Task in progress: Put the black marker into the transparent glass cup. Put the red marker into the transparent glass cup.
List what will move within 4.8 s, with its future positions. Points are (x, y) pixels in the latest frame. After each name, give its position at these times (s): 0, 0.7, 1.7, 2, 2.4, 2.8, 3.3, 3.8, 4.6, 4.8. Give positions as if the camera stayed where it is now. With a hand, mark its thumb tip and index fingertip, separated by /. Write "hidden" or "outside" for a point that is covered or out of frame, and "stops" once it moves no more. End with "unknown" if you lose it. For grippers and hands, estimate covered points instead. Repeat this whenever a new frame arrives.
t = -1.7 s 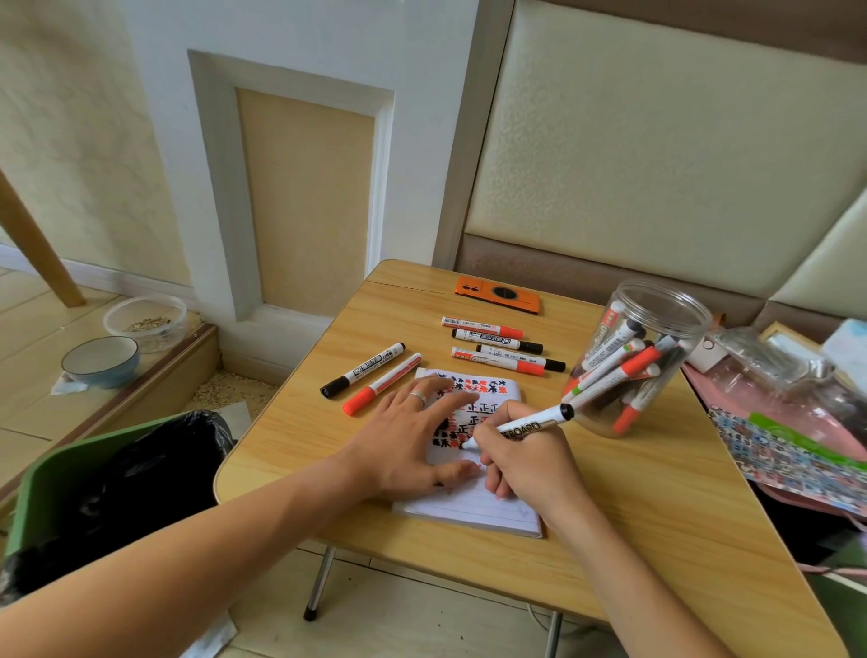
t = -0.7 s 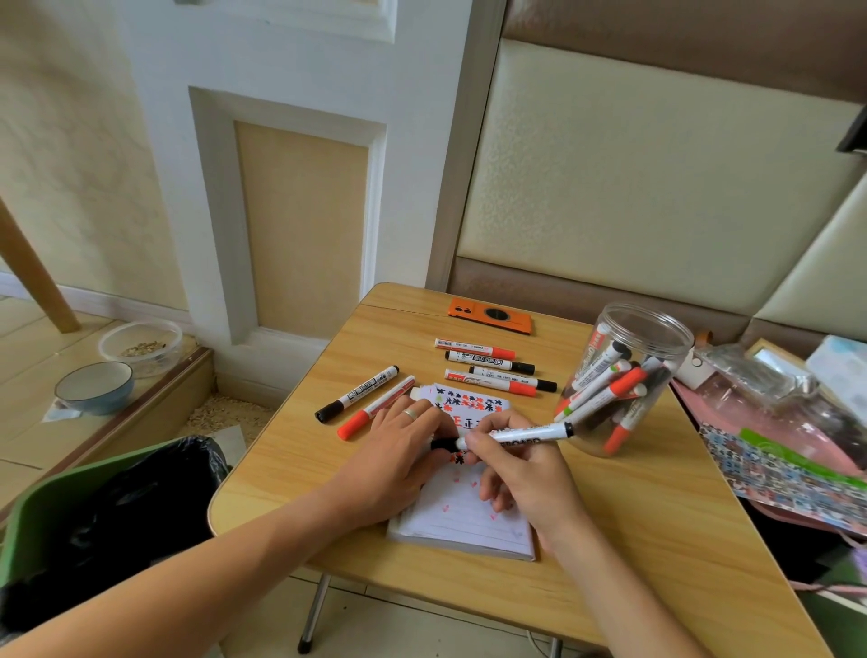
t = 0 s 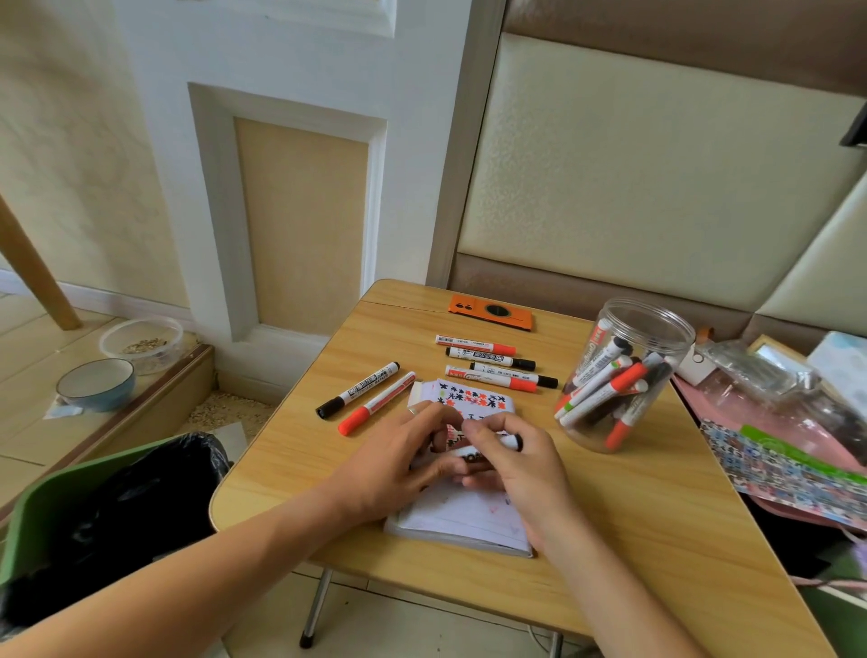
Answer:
black marker: (477, 449) (472, 440) (528, 376) (681, 256) (615, 341) hidden hidden hidden hidden hidden
red marker: (490, 379) (490, 379) (490, 379) (490, 379) (490, 379) (490, 379) (481, 377) (482, 375) (493, 431) (473, 438)
left hand: (470, 458)/(462, 427) (452, 442)/(439, 434) (440, 466)/(465, 405) (441, 465)/(468, 427) (442, 459)/(467, 431) (442, 461)/(467, 430) (447, 466)/(466, 431) (450, 473)/(467, 428) (457, 431)/(454, 451) (453, 428)/(457, 447)
right hand: (462, 420)/(466, 436) (480, 413)/(473, 425) (553, 348)/(567, 341) (712, 238)/(732, 226) (636, 299)/(624, 325) (623, 283)/(616, 291) (509, 373)/(498, 369) (496, 378)/(497, 370) (506, 412)/(508, 419) (470, 444)/(471, 434)

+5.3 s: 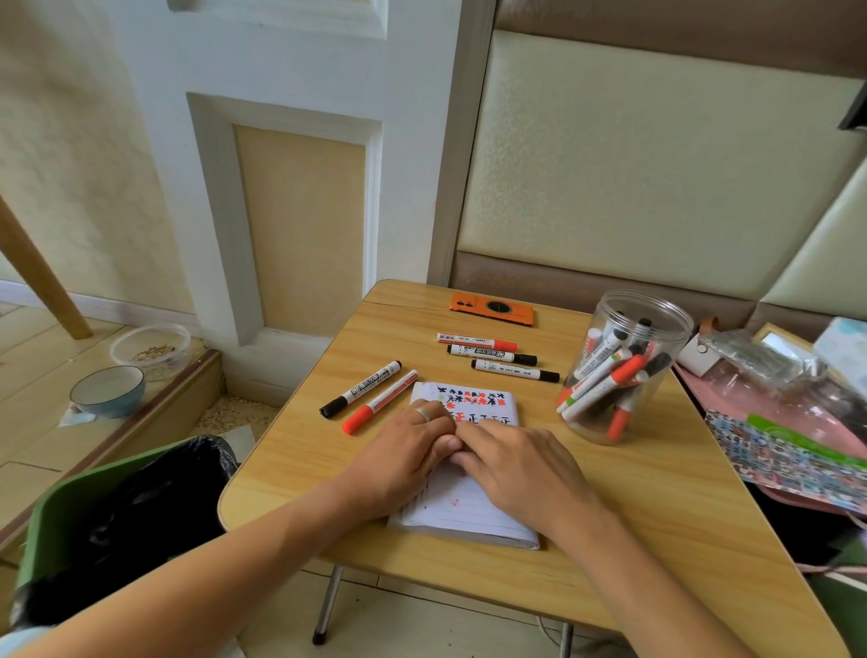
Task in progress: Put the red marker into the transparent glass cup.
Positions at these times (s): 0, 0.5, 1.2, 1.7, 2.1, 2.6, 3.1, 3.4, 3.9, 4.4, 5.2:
red marker: hidden hidden (523, 409) (542, 421) (529, 433) (521, 430) (525, 430) (523, 433) (525, 431) (521, 433) (513, 432)
left hand: (463, 430)/(452, 447) (460, 434)/(454, 449) (459, 456)/(447, 431) (481, 476)/(473, 423) (478, 477)/(477, 424) (477, 477)/(474, 421) (476, 477)/(473, 424) (477, 478)/(475, 425) (477, 478)/(475, 426) (469, 474)/(467, 429) (452, 447)/(459, 434)
right hand: (458, 455)/(472, 452) (444, 452)/(459, 441) (520, 408)/(513, 395) (503, 413)/(501, 425) (481, 431)/(493, 448) (473, 435)/(485, 449) (477, 434)/(489, 449) (479, 440)/(487, 454) (481, 439)/(491, 452) (477, 436)/(487, 452) (464, 421)/(472, 440)

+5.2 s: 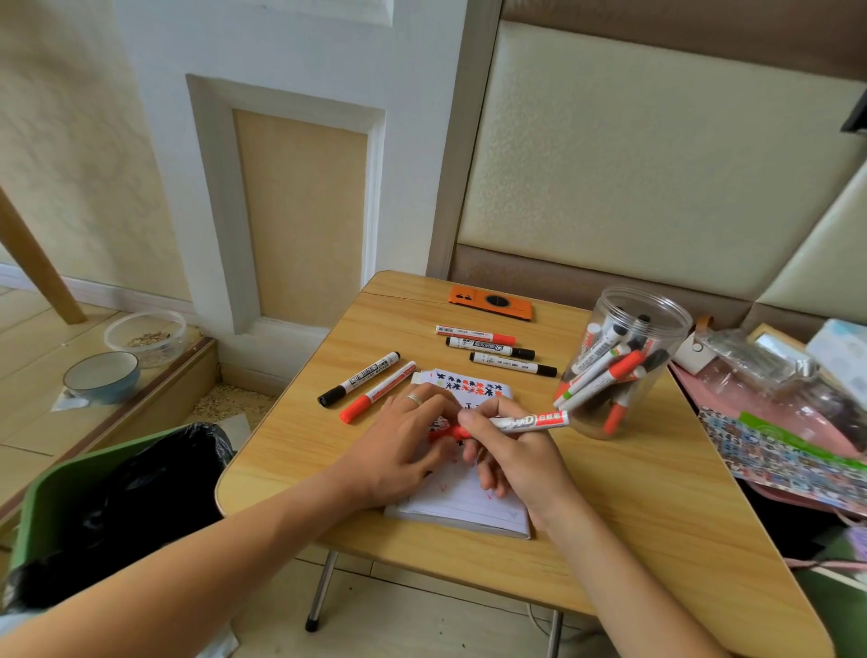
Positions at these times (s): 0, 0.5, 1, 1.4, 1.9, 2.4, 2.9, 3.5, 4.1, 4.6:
red marker: (512, 423) (497, 427) (470, 429) (457, 434) (461, 435) (459, 435) (617, 292) (616, 314) hidden hidden
left hand: (451, 438)/(457, 425) (450, 435)/(458, 425) (455, 429)/(457, 410) (462, 442)/(457, 429) (458, 439)/(449, 434) (460, 437)/(450, 432) (457, 448)/(467, 404) (457, 446)/(467, 413) stops
right hand: (463, 412)/(471, 431) (472, 411)/(486, 422) (487, 407)/(488, 417) (475, 413)/(475, 434) (479, 413)/(479, 433) (478, 408)/(478, 438) (651, 261)/(656, 262) (639, 277)/(625, 286) (605, 290)/(611, 287) (521, 365)/(510, 349)

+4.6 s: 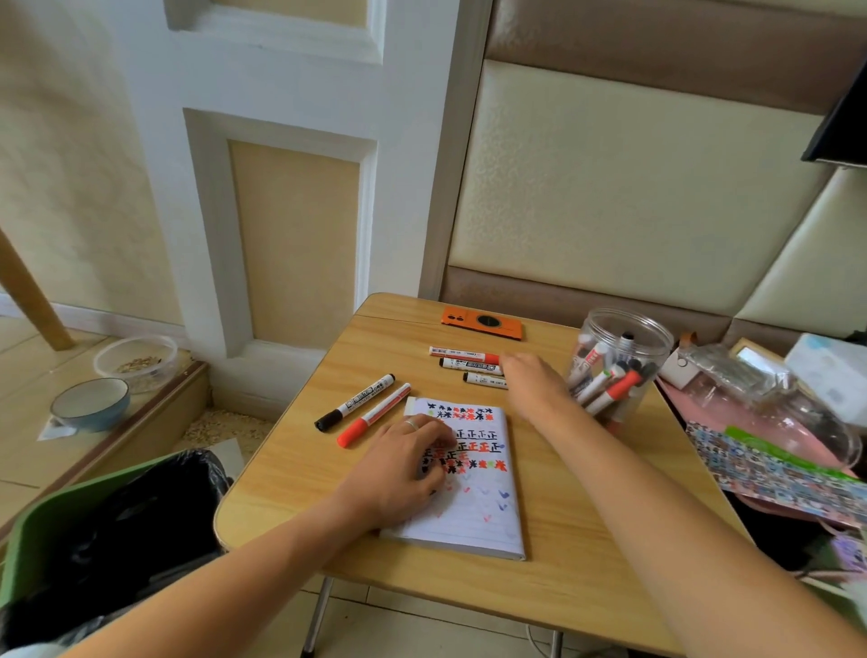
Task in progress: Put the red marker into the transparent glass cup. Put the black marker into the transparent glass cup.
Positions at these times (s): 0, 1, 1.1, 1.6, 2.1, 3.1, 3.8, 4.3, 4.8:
black marker: (490, 381) (490, 421) (483, 426) (457, 452) (485, 430) (519, 440) stops
left hand: (442, 462)/(460, 437) (451, 438)/(449, 438) (449, 437)/(450, 439) (452, 439)/(452, 451) (452, 450)/(445, 455) (473, 487)/(475, 434) stops
right hand: (513, 384)/(502, 369) (505, 401)/(519, 376) (485, 419)/(483, 406) (454, 456)/(452, 444) (488, 431)/(485, 435) (491, 441)/(489, 444) (481, 453)/(489, 465) stops

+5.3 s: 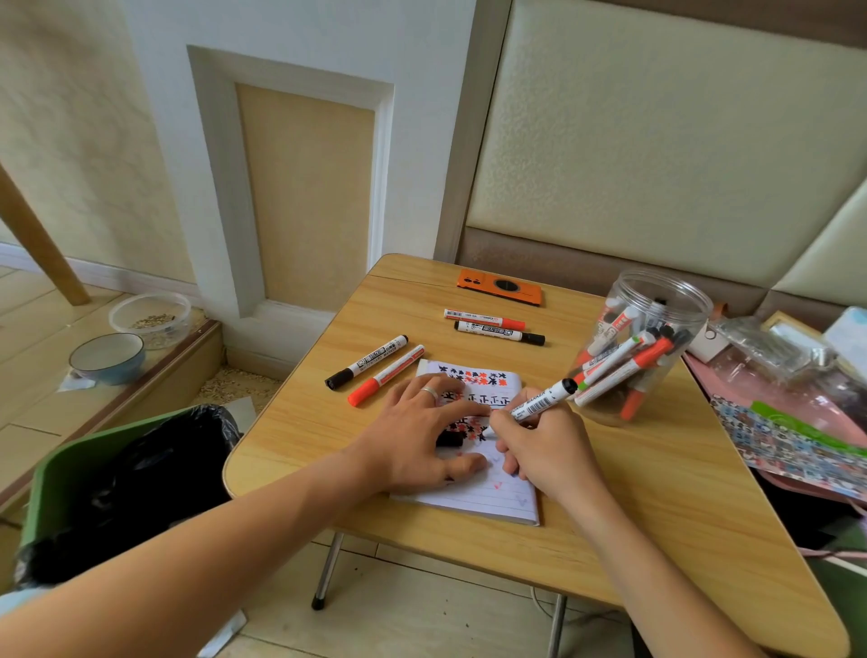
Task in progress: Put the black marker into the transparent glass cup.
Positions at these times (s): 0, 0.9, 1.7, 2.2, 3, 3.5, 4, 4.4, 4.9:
black marker: (535, 406) (521, 399) (478, 412) (478, 410) (669, 260) (608, 335) hidden hidden hidden
black marker: (500, 332) (500, 332) (500, 332) (500, 332) (500, 332) (500, 332) (500, 332) (500, 332) (477, 344)
red marker: (485, 319) (485, 319) (485, 319) (485, 319) (485, 319) (485, 319) (485, 319) (485, 319) (468, 335)
left hand: (486, 456)/(488, 404) (457, 421)/(460, 412) (466, 412)/(464, 398) (463, 408)/(458, 403) (458, 433)/(481, 404) (459, 436)/(480, 405) (455, 421)/(477, 404) stops
right hand: (497, 415)/(503, 428) (476, 395)/(481, 406) (474, 414)/(478, 414) (481, 414)/(482, 409) (695, 230)/(699, 216) (615, 294)/(630, 316) (575, 268)/(569, 271) (503, 339)/(502, 299) (494, 351)/(482, 332)

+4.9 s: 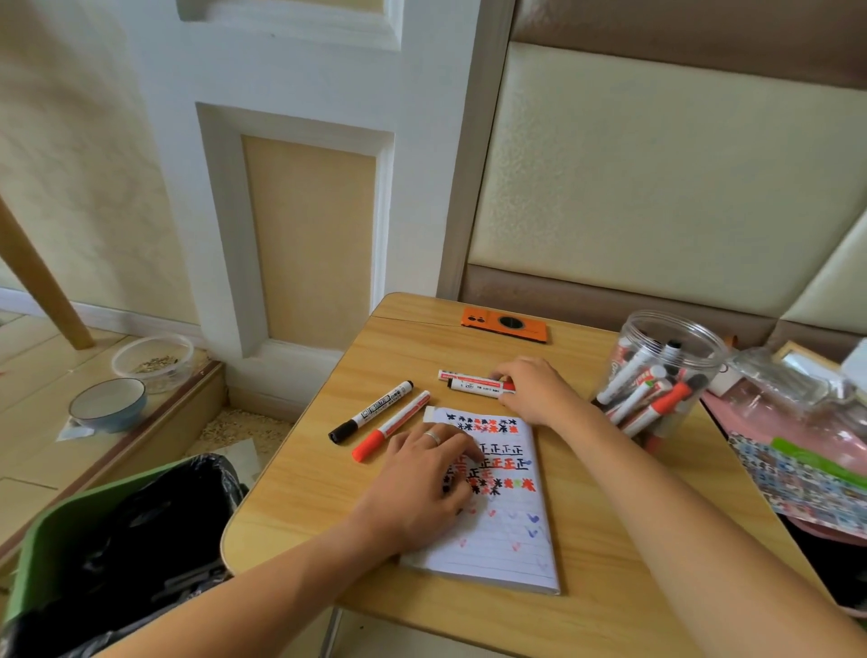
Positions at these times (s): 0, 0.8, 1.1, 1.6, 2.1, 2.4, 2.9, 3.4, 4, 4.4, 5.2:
black marker: (484, 388) (490, 383) (514, 422) (525, 464) (486, 462) (483, 466) (513, 463) (554, 463) (569, 472) (558, 465) (557, 464)
red marker: (474, 379) (481, 400) stops
left hand: (470, 475)/(487, 451) (482, 475)/(482, 443) (492, 476)/(486, 458) (477, 456)/(466, 473) (482, 468)/(469, 479) (480, 466)/(469, 480) (477, 467)/(467, 468) (485, 490)/(505, 456) (506, 514)/(506, 461) (507, 525)/(503, 464) (508, 522)/(505, 464)
right hand: (501, 393)/(488, 373) (509, 397)/(509, 380) (504, 446)/(499, 412) (529, 435)/(534, 422) (479, 486)/(485, 473) (470, 480)/(481, 465) (516, 463)/(524, 477) (552, 446)/(534, 415) (524, 471)/(529, 480) (512, 470)/(522, 479) (514, 472)/(521, 484)

